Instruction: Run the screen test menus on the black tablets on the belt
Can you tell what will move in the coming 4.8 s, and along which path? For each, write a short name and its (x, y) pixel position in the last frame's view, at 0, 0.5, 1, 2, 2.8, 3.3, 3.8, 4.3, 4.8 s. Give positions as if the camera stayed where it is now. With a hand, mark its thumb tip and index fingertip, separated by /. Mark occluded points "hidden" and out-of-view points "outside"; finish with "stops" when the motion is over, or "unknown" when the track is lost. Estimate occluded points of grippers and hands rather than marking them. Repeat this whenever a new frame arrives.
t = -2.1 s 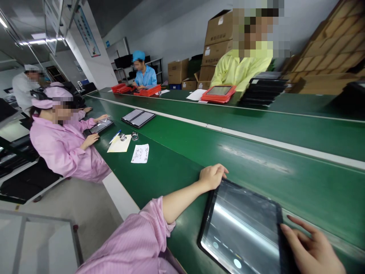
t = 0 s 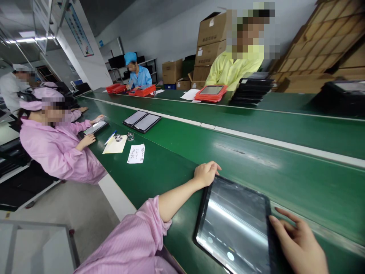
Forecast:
black tablet stack: (234, 227) (234, 227) (234, 227) (234, 227) (234, 227) (234, 224) (243, 216) (271, 171) (271, 171)
left hand: (214, 164)/(221, 170) (214, 164)/(220, 170) (214, 164)/(220, 170) (214, 164)/(220, 170) (214, 164)/(220, 170) (215, 165)/(222, 171) (209, 162)/(216, 167) (211, 162)/(216, 165) (161, 139)/(167, 136)

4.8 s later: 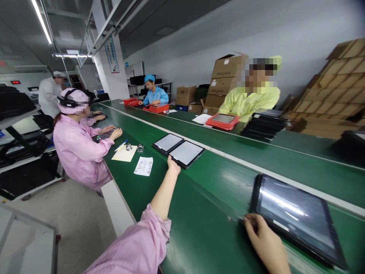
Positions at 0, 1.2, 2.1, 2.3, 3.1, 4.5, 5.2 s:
black tablet with white label: (168, 142) (168, 142) (187, 145) (185, 146) (200, 152) (214, 160) (217, 163)
black tablet with white label: (186, 153) (186, 153) (186, 153) (186, 153) (186, 153) (261, 184) (263, 191)
right hand: (244, 218)/(246, 220) (245, 218)/(243, 215) (246, 220)/(243, 215) (246, 220)/(242, 215) (249, 221)/(244, 215) (275, 202)/(268, 205) (280, 210)/(271, 207)

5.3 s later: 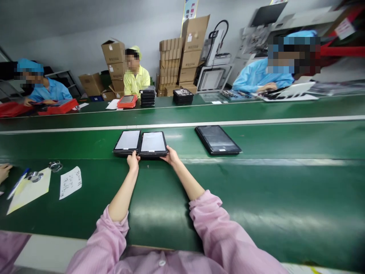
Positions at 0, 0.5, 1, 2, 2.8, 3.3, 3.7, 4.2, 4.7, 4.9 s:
black tablet with white label: (128, 141) (133, 177) (137, 193) stops
black tablet with white label: (153, 142) (168, 182) (174, 194) stops
left hand: (135, 150)/(133, 154) (143, 200)/(139, 205) (119, 225)/(124, 218) (121, 212)/(113, 191) (126, 199)/(122, 184) (129, 176)/(130, 175) (150, 164)/(152, 164) (147, 167)/(146, 167) (146, 173)/(145, 167) (146, 164)/(144, 168)
right hand: (165, 146)/(163, 148) (187, 195)/(182, 196) (194, 208)/(187, 196) (172, 212)/(172, 195) (175, 206)/(175, 191) (179, 173)/(183, 164) (187, 163)/(183, 160) (180, 170)/(173, 166) (182, 168)/(175, 174) (190, 163)/(180, 168)

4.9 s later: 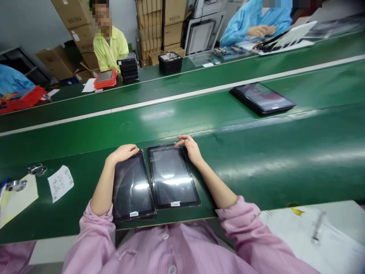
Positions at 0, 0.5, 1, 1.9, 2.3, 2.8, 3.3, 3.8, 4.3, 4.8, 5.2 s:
left hand: (139, 150)/(137, 154) (138, 145)/(142, 148) (143, 145)/(140, 152) (144, 149)/(148, 148) (133, 154)/(134, 147) (133, 171)/(137, 146) (134, 157)/(137, 146) (136, 180)/(139, 147) (135, 177)/(144, 164) stops
right hand: (185, 140)/(175, 146) (186, 138)/(176, 144) (188, 137)/(177, 142) (189, 134)/(179, 140) (179, 142)/(172, 145) (174, 155)/(173, 138) (180, 146)/(179, 137) (180, 163)/(182, 146) (182, 162)/(183, 157) (182, 162)/(181, 153) (182, 162)/(181, 153)

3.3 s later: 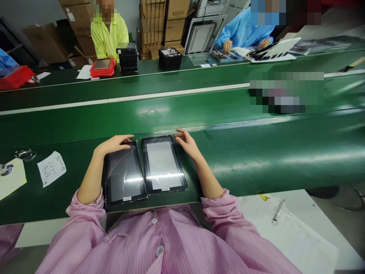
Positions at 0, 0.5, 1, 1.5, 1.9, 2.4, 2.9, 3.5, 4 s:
left hand: (130, 146)/(133, 136) (131, 168)/(136, 138) (130, 165)/(139, 154) (130, 165)/(139, 151) (130, 164)/(139, 151) (128, 149)/(134, 137) (106, 131)/(91, 123) (76, 129)/(81, 132) (62, 141)/(74, 144)
right hand: (175, 139)/(174, 131) (173, 154)/(177, 139) (175, 153)/(176, 149) (175, 153)/(175, 146) stops

